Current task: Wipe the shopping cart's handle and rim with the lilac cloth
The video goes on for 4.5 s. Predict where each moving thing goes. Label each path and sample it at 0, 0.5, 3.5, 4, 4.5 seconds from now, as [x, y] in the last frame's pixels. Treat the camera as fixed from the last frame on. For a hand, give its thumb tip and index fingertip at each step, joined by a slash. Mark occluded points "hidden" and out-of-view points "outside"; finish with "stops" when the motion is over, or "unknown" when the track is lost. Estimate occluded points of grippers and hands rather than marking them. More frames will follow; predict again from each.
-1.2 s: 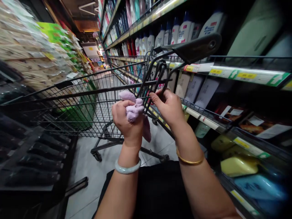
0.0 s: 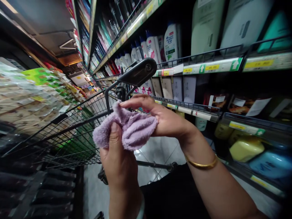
lilac cloth: [128, 128] [143, 118] [137, 113] [138, 119] [136, 120]
black wire shopping cart: [89, 125] [89, 125] hidden [113, 145] [116, 140]
left hand: [114, 121]/[116, 117] [119, 128]/[97, 114] unknown
right hand: [134, 130]/[122, 110] [145, 125]/[142, 110] [132, 117]/[131, 106] [127, 123]/[127, 110] [125, 125]/[125, 112]

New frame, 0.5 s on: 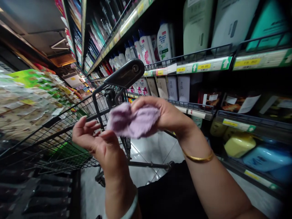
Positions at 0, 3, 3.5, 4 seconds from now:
lilac cloth: [133, 120] [129, 115] [130, 121] [128, 122]
black wire shopping cart: [87, 125] hidden [104, 149] [108, 144]
right hand: [136, 127]/[132, 112] [124, 119]/[123, 108] [119, 126]/[118, 112] [117, 128]/[116, 114]

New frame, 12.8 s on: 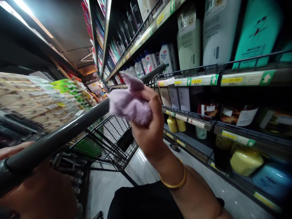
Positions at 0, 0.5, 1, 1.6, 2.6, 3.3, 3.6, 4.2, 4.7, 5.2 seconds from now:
lilac cloth: [130, 102] [100, 122] [86, 93] [37, 126] [77, 103] [36, 124] [54, 116] [77, 124] [48, 134] outside
black wire shopping cart: hidden hidden [85, 139] [49, 180] [70, 176] [60, 168] [61, 173] [47, 194] outside outside
right hand: [131, 113]/[133, 91] [102, 132]/[93, 117] [85, 119]/[75, 86] [14, 137]/[40, 128] [70, 109]/[90, 107] [27, 129]/[52, 125] [36, 123]/[59, 119] [43, 119]/[64, 120] [28, 137]/[59, 137] outside/[22, 156]

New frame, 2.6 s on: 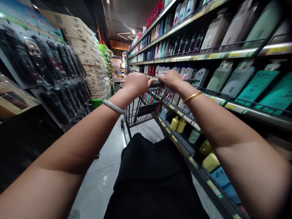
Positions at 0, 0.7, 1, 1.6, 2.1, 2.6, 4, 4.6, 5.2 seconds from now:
lilac cloth: [162, 76] [141, 75] [149, 76] [156, 85] [158, 82] [154, 82] [165, 68] [158, 91] [156, 94]
black wire shopping cart: [141, 105] [138, 99] [137, 101] [134, 105] [134, 104] [132, 109] [127, 106] [128, 110] [128, 110]
left hand: [153, 80]/[143, 84] [130, 75]/[124, 80] [135, 76]/[129, 82] [124, 76]/[117, 85] [110, 76]/[103, 89] [149, 79]/[138, 88] [143, 77]/[135, 87] stops
right hand: [160, 77]/[161, 81] [140, 76]/[142, 79] [146, 75]/[146, 79] [147, 75]/[151, 80] [155, 80]/[157, 85] [154, 79]/[154, 84] [167, 61]/[163, 57] [160, 86]/[155, 84] [156, 90]/[152, 87]

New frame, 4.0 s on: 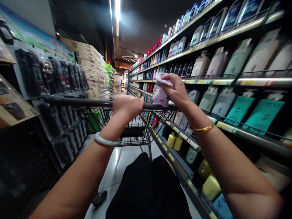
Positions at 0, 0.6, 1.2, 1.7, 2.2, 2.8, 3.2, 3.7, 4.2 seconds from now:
lilac cloth: [161, 91] [155, 109] [153, 112] [161, 101] [160, 102] [151, 110] [158, 103] [163, 101] [171, 103]
left hand: [142, 98]/[134, 105] [142, 98]/[135, 104] [141, 98]/[136, 104] [142, 98]/[136, 104] [142, 98]/[135, 104] [142, 98]/[136, 103] [143, 98]/[137, 103] [145, 98]/[139, 103] [146, 98]/[140, 103]
right hand: [163, 86]/[159, 83] [156, 105]/[153, 103] [153, 109]/[150, 106] [164, 98]/[162, 97] [162, 96]/[161, 94] [147, 113]/[146, 104] [152, 99]/[154, 100] [164, 95]/[162, 95] [166, 107]/[164, 102]

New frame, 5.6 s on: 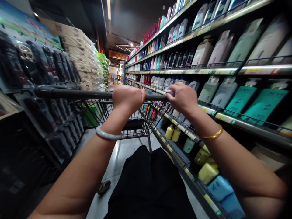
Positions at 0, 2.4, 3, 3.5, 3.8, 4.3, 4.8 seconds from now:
lilac cloth: [170, 92] [173, 97] [157, 98] [145, 102] [142, 107] [137, 103] [137, 99]
black wire shopping cart: [128, 119] [135, 109] [132, 106] [126, 106] [122, 109] [125, 106] [124, 106]
left hand: [144, 88]/[136, 95] [118, 85]/[117, 91] [160, 91]/[153, 88] [141, 86]/[136, 94] [139, 85]/[136, 91] [134, 84]/[131, 90] [133, 84]/[129, 91]
right hand: [167, 93]/[166, 92] [165, 87]/[163, 91] [155, 89]/[154, 89] [143, 94]/[144, 93] [144, 100]/[144, 100] [138, 96]/[137, 93] [136, 95]/[136, 92]

